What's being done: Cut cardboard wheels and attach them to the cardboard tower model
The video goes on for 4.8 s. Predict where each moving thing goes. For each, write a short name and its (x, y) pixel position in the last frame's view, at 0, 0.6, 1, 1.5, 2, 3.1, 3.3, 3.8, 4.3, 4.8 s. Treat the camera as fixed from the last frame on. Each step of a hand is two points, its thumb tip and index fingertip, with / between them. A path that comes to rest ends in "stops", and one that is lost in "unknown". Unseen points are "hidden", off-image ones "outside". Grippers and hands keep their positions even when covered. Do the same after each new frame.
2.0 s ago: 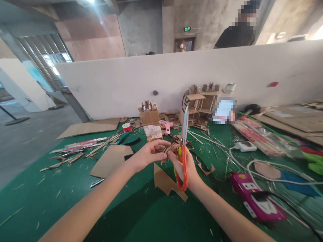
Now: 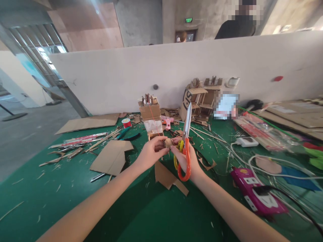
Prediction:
round cardboard wheel: (168, 143) (167, 142) (167, 142) (166, 143) (169, 144) (168, 145) (168, 145) (168, 144) (162, 136) (158, 132)
left hand: (170, 149)/(169, 140) (166, 147)/(167, 138) (165, 140)/(166, 136) (165, 142)/(165, 136) (166, 146)/(168, 138) (167, 147)/(169, 138) (166, 146)/(168, 136) (170, 148)/(172, 143) (162, 136)/(163, 134) (159, 132)/(161, 130)

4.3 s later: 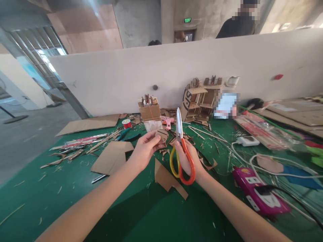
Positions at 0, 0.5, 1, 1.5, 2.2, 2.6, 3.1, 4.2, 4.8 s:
orange and yellow scissors: (181, 143) (180, 143) (181, 142) (178, 142) (175, 144) stops
round cardboard wheel: (162, 136) (159, 133) (156, 128) (159, 119) (162, 122) (163, 122) (164, 122) (164, 123) (161, 121)
left hand: (162, 136)/(163, 135) (160, 133)/(161, 130) (157, 129)/(157, 128) (159, 119)/(158, 120) (164, 123)/(163, 124) (164, 124)/(163, 124) (164, 124)/(163, 124) (164, 124)/(164, 122) (162, 122)/(165, 119)
right hand: (175, 143)/(175, 149) (175, 141)/(172, 146) (172, 145)/(171, 142) (169, 149)/(170, 142) (169, 148)/(167, 142) (168, 148)/(167, 145) (169, 148)/(167, 147) (167, 151)/(168, 145) (166, 148)/(167, 150)

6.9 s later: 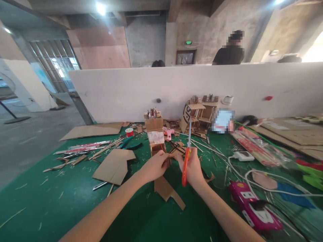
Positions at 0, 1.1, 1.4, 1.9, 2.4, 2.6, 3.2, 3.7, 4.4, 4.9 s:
orange and yellow scissors: (188, 151) (174, 152) (187, 146) (185, 149) (190, 148) (193, 147) (195, 154) stops
round cardboard wheel: (170, 155) hidden hidden (144, 169) stops
notched cardboard piece: (166, 190) (165, 188) (164, 185) (168, 188) (151, 156) (152, 160) (158, 162) (164, 172) (163, 176) (159, 160)
left hand: (165, 163)/(172, 158) (165, 202)/(166, 174) (166, 201)/(163, 176) (168, 204)/(164, 178) (156, 164)/(156, 159) (150, 161)/(157, 158) (157, 168)/(157, 162) (162, 185)/(162, 167) (164, 187)/(162, 171) (159, 169)/(160, 171)
right hand: (179, 153)/(185, 150) (176, 160)/(179, 149) (187, 156)/(187, 146) (185, 156)/(183, 148) (188, 155)/(186, 146) (189, 155)/(186, 146) (170, 162)/(169, 155) (175, 157)/(173, 154) (214, 179)/(203, 177) (191, 161)/(197, 162)

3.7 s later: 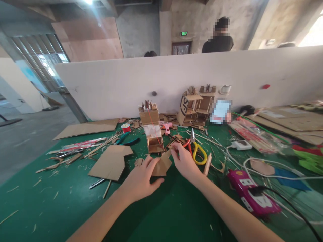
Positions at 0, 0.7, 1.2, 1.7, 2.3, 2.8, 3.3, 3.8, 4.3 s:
orange and yellow scissors: (194, 145) (194, 145) (192, 145) (196, 136) (177, 150) (173, 153) (181, 145) (187, 144) (188, 142)
notched cardboard piece: (161, 165) (161, 169) (156, 153) (150, 147) (137, 136) (146, 132) (159, 128) (164, 124) (160, 122)
left hand: (160, 178)/(160, 161) (163, 180)/(160, 164) (156, 163)/(158, 164) (152, 156)/(152, 159) (133, 142)/(130, 143) unknown
right hand: (173, 150)/(171, 147) (213, 170)/(202, 168) (189, 154)/(195, 154) (194, 141)/(198, 138) (176, 164)/(178, 162) (175, 169)/(176, 165) (180, 160)/(178, 156) (182, 150)/(187, 157) (182, 151)/(180, 156)

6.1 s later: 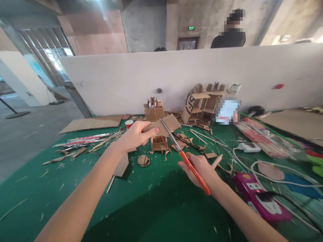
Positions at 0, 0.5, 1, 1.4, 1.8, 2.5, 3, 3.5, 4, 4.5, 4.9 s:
orange and yellow scissors: (181, 153) (195, 149) (208, 143) (229, 139) (217, 141) (189, 146) (184, 148) stops
notched cardboard piece: (160, 128) (149, 142) (163, 155) (162, 159) stops
small cardboard square: hidden (195, 132) (195, 132) (196, 131) (186, 130) (164, 125) (159, 121) (169, 127) (169, 129) (168, 130) (171, 130)
left hand: (160, 130)/(153, 136) (152, 143)/(146, 147) (164, 149)/(160, 146) (192, 140)/(194, 138) (198, 134)/(199, 135) (165, 125)/(161, 122) (161, 121)/(159, 125) (172, 130)/(169, 131) (174, 131)/(169, 135) stops
right hand: (179, 161)/(187, 167) (186, 155)/(192, 163) (204, 143)/(196, 153) (220, 141)/(209, 152) (207, 143)/(203, 154) (182, 154)/(188, 159) (182, 162)/(176, 152) (179, 162)/(174, 157) (178, 162)/(179, 162) (177, 161)/(180, 163) (180, 163)/(180, 163)

